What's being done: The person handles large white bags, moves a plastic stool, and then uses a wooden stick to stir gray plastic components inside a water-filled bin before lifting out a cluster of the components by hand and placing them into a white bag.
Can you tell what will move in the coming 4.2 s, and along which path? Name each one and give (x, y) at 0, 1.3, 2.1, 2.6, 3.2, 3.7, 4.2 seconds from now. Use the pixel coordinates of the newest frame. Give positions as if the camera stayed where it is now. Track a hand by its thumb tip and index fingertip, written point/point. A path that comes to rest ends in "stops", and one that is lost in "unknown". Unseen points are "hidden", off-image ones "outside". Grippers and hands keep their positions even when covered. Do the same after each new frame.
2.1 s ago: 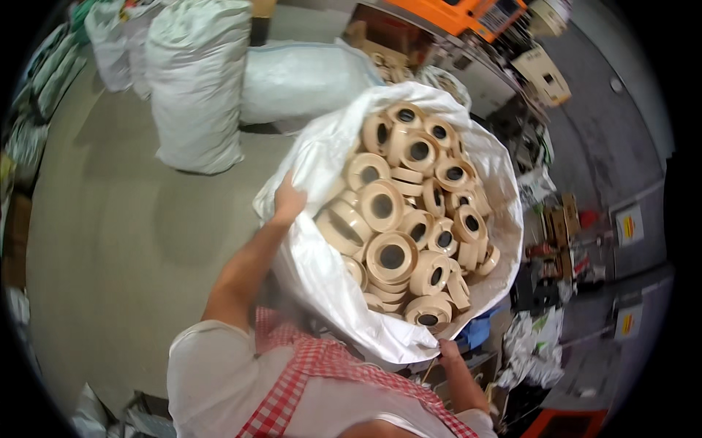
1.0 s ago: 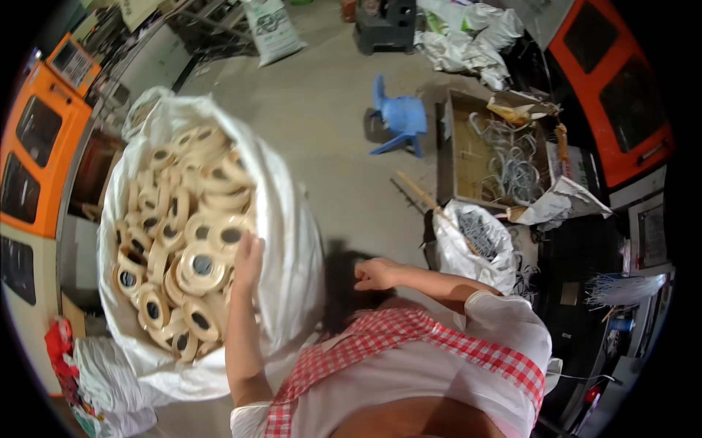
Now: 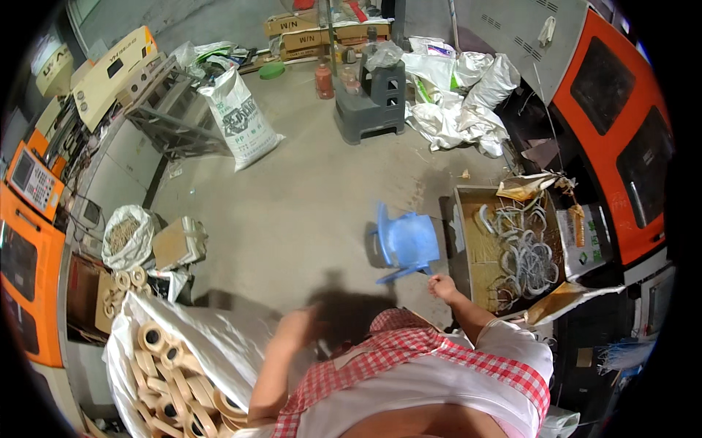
small blue plastic chair: (406, 241) (421, 240) hidden hidden (415, 242) stops
left hand: (326, 324)/(319, 302) (349, 89)/(354, 86) (390, 70)/(393, 70) (413, 77)/(413, 78) (434, 80)/(432, 83) (442, 101)/(442, 105) (448, 134)/(448, 137)
right hand: (430, 282)/(430, 286) (405, 204)/(402, 207) (431, 123)/(432, 128) (458, 125)/(458, 129) (466, 123)/(465, 126) (463, 161)/(461, 164) (450, 196)/(450, 202)

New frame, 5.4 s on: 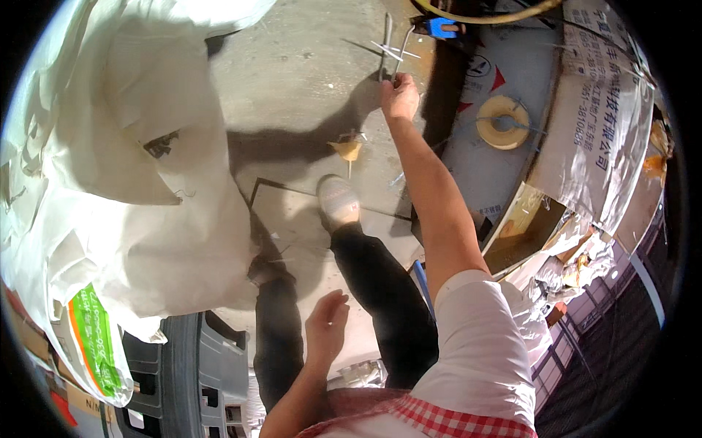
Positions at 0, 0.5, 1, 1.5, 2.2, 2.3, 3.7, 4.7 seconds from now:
thin gray plastic sprue: (393, 51) (382, 93) (454, 270) (480, 332) hidden hidden hidden hidden
empty white woven sack with red print: (115, 115) (115, 115) (115, 115) (81, 92) hidden hidden outside (579, 402)
left hand: (343, 308)/(340, 295) (340, 307)/(335, 295) (105, 107)/(86, 64) unknown
right hand: (386, 85)/(395, 81) (370, 127)/(373, 129) (427, 289)/(431, 289) (425, 330)/(425, 333) (587, 320)/(580, 317) (595, 317)/(589, 311) unknown

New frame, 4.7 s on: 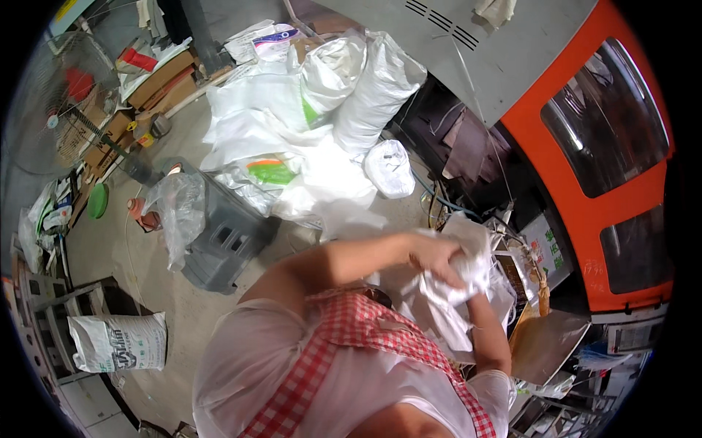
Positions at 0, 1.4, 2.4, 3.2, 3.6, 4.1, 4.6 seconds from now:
empty white woven sack with red print: (444, 285) (440, 228) (458, 277) (432, 208) (442, 215) (440, 233) (444, 237)
left hand: (450, 288)/(462, 270) (432, 219)/(431, 212) (461, 294)/(470, 291) (433, 212)/(406, 182) (404, 192)/(387, 163) (427, 179)/(431, 186) (444, 213)/(442, 213)
right hand: (444, 273)/(446, 262) (504, 257)/(487, 247) (473, 256)/(489, 234) (462, 249)/(457, 235) (489, 272)/(483, 244) (480, 289)/(498, 267) (451, 264)/(481, 237)

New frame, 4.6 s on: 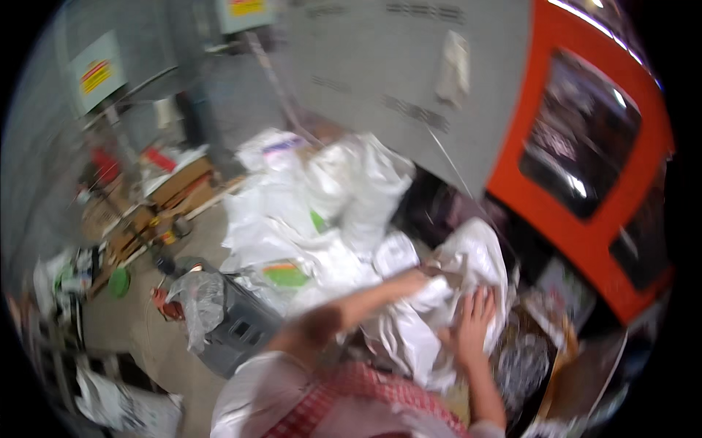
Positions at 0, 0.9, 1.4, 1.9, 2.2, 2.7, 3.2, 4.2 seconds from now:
empty white woven sack with red print: (439, 307) (411, 281) (384, 303) (412, 321) (390, 308) (350, 340) (351, 347) (386, 356)
left hand: (433, 285)/(434, 286) (381, 281)/(375, 269) (384, 269)/(385, 259) (389, 276)/(416, 273) (396, 338)/(404, 330) (393, 314)/(398, 316) (360, 343)/(364, 334) (398, 420)/(398, 414)
right hand: (448, 328)/(468, 296) (434, 319)/(435, 304) (418, 354)/(460, 325) (484, 334)/(485, 326) (472, 342)/(468, 333) (394, 379)/(398, 368) (395, 422)/(401, 420) outside

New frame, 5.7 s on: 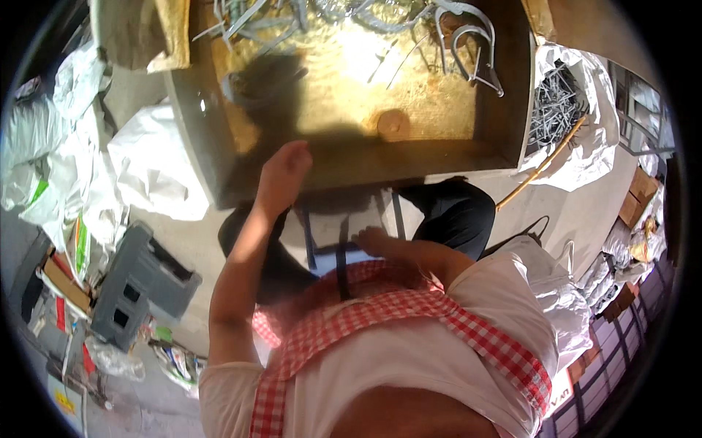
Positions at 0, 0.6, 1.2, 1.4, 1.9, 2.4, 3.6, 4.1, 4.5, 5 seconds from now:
long wooden stick: (543, 164) (543, 164) (512, 165) (535, 181) (548, 226) (535, 72) (438, 33) (503, 45) (449, 18) (439, 31)
cluster of curved gray plastic parts: (367, 20) (367, 20) (367, 20) (367, 20) (367, 20) (367, 20) outside outside outside outside
left hand: (306, 160)/(302, 148) (326, 157)/(324, 139) (307, 164)/(302, 152) (307, 159)/(302, 144) (346, 157)/(347, 136) (351, 159)/(353, 145) (361, 157)/(360, 141) (365, 163)/(363, 146) (365, 163)/(364, 149) (360, 163)/(361, 144)
right hand: (363, 250)/(357, 242) (375, 211)/(369, 201) (482, 189)/(493, 187) (517, 205)/(517, 204) (482, 292)/(473, 297) (525, 217)/(526, 222) (532, 185)/(542, 186) (552, 224)/(558, 230) (503, 151)/(509, 126) (496, 146)/(502, 122)

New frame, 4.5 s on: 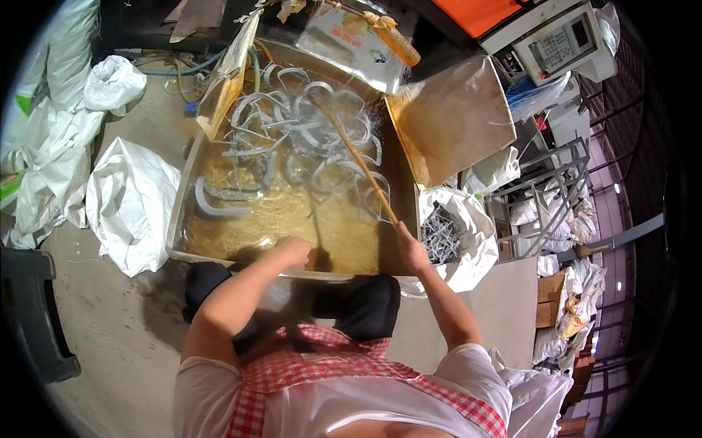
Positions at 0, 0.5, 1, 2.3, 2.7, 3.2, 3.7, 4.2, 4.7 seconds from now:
long wooden stick: (365, 170) (359, 178) (422, 247) (367, 173) (355, 160) (382, 155) (472, 154) (426, 159) (409, 133)
cluster of curved gray plastic parts: (307, 137) (307, 133) (313, 138) (294, 140) (292, 145) (295, 150) (298, 154) (300, 154) (292, 160)
right hand: (403, 240)/(404, 223) (397, 237)/(398, 222) (436, 304)/(438, 290) (400, 245)/(402, 227) (382, 198)/(376, 178) (408, 178)/(398, 157) (484, 166)/(471, 151) (415, 156)/(408, 150) (388, 131)/(384, 127)

